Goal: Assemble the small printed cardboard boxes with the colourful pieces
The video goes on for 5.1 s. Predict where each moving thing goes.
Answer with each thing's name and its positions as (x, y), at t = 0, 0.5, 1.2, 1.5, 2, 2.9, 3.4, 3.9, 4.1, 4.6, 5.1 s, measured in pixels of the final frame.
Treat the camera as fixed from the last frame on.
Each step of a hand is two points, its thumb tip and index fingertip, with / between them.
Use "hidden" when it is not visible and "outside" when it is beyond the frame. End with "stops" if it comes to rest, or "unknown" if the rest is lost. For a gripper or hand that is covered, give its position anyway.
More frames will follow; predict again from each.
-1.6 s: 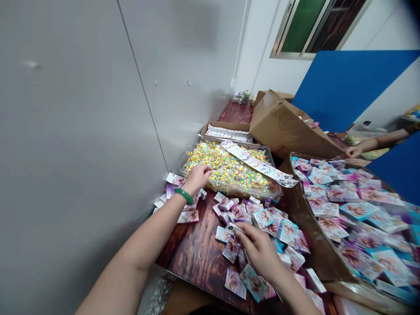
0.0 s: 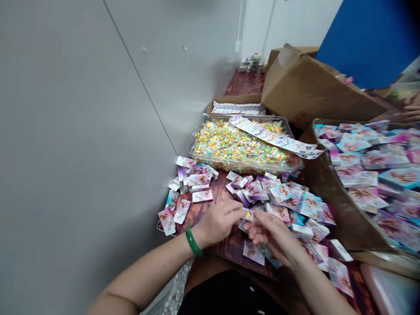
small pink printed box: (167, 220) (167, 216) (212, 215) (229, 206) (243, 207) (237, 207) (239, 208) (231, 213) (230, 214) (234, 204) (231, 210)
folded nail sticker piece: (247, 216) (240, 232) (243, 209) (248, 206) (255, 207) hidden hidden hidden hidden hidden hidden
clear packet of colourful pieces: (249, 214) (240, 238) (237, 214) (245, 209) (253, 210) hidden hidden hidden hidden hidden hidden
left hand: (238, 217)/(251, 215) (179, 216)/(172, 206) (206, 208)/(205, 203) (224, 201)/(222, 198) (237, 210)/(236, 202) (240, 215)/(239, 205) (243, 226)/(242, 201) (235, 229)/(239, 202) (235, 229)/(240, 203) (230, 212)/(232, 204) (230, 224)/(232, 216)
right hand: (251, 212)/(246, 215) (242, 234)/(240, 227) (245, 214)/(246, 207) (251, 215)/(251, 206) (253, 209)/(257, 201) (248, 209)/(242, 209) (248, 205)/(245, 200) (241, 210)/(237, 208) (240, 211)/(238, 208) (250, 211)/(252, 206) (252, 214)/(253, 208)

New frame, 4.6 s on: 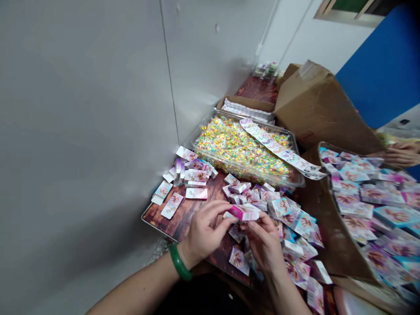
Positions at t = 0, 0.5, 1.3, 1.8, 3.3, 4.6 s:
small pink printed box: (243, 213) (244, 219) (247, 216) (240, 213) (239, 215) (223, 211)
left hand: (232, 218)/(235, 209) (231, 231)/(234, 223) (231, 222)/(230, 214) (228, 216)/(225, 211) (239, 228)/(224, 205) (216, 200)/(221, 200)
right hand: (250, 221)/(252, 215) (255, 225)/(255, 218) (250, 224)/(249, 227) (246, 227)/(243, 237) (252, 224)/(250, 209) (242, 222)/(232, 213)

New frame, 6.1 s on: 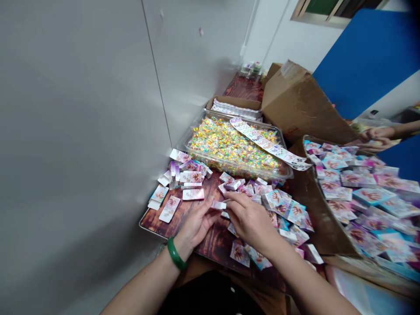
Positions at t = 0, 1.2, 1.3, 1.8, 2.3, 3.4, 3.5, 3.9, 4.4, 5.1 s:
small pink printed box: (219, 206) (201, 197) (201, 196) (205, 195) (205, 196) (200, 199) (202, 200) (221, 209) (229, 213) (212, 201)
folded nail sticker piece: hidden (212, 223) (213, 222) (208, 213) (211, 217) (220, 221) (213, 229) (203, 237) (210, 230) (229, 213)
left hand: (213, 199)/(217, 198) (189, 190)/(194, 190) (189, 190)/(194, 190) (196, 190)/(203, 190) (196, 193)/(202, 192) (190, 192)/(197, 188) (192, 193)/(198, 188) (204, 205)/(205, 186) (213, 211)/(217, 191) (202, 198)/(210, 196)
right hand: (229, 210)/(223, 206) (220, 222)/(220, 224) (221, 222)/(221, 221) (219, 217)/(207, 199) (229, 220)/(213, 207) (230, 220)/(218, 210) (225, 226)/(212, 209) (213, 228)/(208, 224) (220, 226)/(215, 212) (248, 220)/(240, 195)

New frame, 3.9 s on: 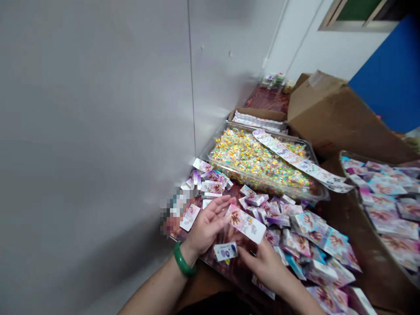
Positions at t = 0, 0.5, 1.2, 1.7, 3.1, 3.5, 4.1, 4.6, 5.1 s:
small pink printed box: (246, 224) (257, 230) (235, 213) (234, 217) hidden (213, 265) (217, 258) (235, 226) (242, 226)
folded nail sticker piece: (226, 251) (233, 245) (259, 231) (248, 222) (242, 240) (240, 249) (243, 241) (275, 250) (257, 230)
clear packet of colourful pieces: (227, 262) (227, 262) (227, 262) (227, 262) (227, 262) (237, 253) (241, 244) (273, 253) (255, 231)
left hand: (230, 218)/(230, 198) (240, 226)/(244, 205) (225, 209)/(233, 208) (228, 212)/(235, 211) (225, 259)/(227, 257) (232, 253)/(231, 251) (240, 246)/(237, 244) (235, 210)/(236, 220) (240, 213)/(244, 220)
right hand: (236, 244)/(231, 238) (244, 242)/(239, 226) (281, 242)/(273, 213) (270, 235)/(247, 213) (253, 242)/(244, 232) (247, 247)/(238, 238) (243, 245)/(240, 236) (275, 249)/(275, 240) (265, 242)/(256, 232)

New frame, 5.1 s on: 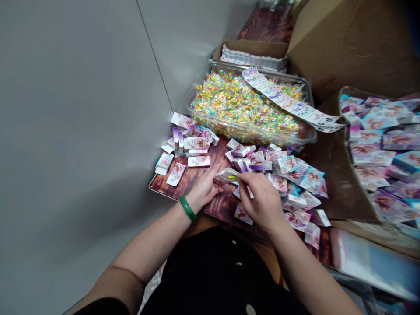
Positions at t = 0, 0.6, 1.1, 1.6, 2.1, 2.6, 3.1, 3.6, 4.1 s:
small pink printed box: (223, 177) (226, 174) (228, 170) (232, 172) (236, 173) (233, 174) (235, 173) (237, 168) (263, 178)
right hand: (241, 186)/(233, 178) (236, 178)/(233, 164) (235, 171)/(230, 153) (230, 174)/(233, 174) (239, 177)/(236, 172) (239, 178)/(234, 174) (241, 182)/(234, 175) (243, 182)/(236, 176) (283, 179)/(278, 175)

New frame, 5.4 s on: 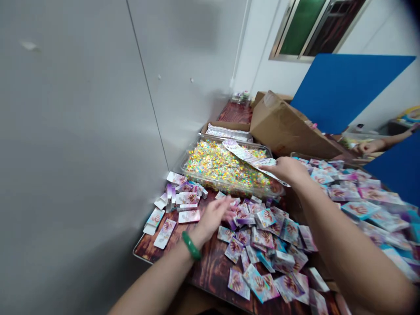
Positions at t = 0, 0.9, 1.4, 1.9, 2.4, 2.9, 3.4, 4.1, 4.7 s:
long nail sticker strip: (257, 163) (225, 211) (213, 212) (223, 222) (228, 237) (223, 259) (219, 246) stops
folded nail sticker piece: hidden hidden hidden hidden hidden (238, 231) (250, 268) (242, 257) (251, 251)
left hand: (230, 196)/(236, 201) (228, 210)/(227, 214) (207, 203)/(206, 209) (224, 226)/(224, 220) (234, 235)/(239, 232) (235, 241)/(231, 240) (202, 230)/(202, 233) (226, 170)/(222, 172) (248, 253)/(252, 243)
right hand: (258, 168)/(274, 173) (231, 217)/(232, 201) (217, 220)/(220, 192) (243, 203)/(248, 205) (240, 236)/(238, 215) (248, 233)/(241, 225) (245, 271)/(242, 270) (241, 257)/(239, 261) (246, 250)/(242, 249)

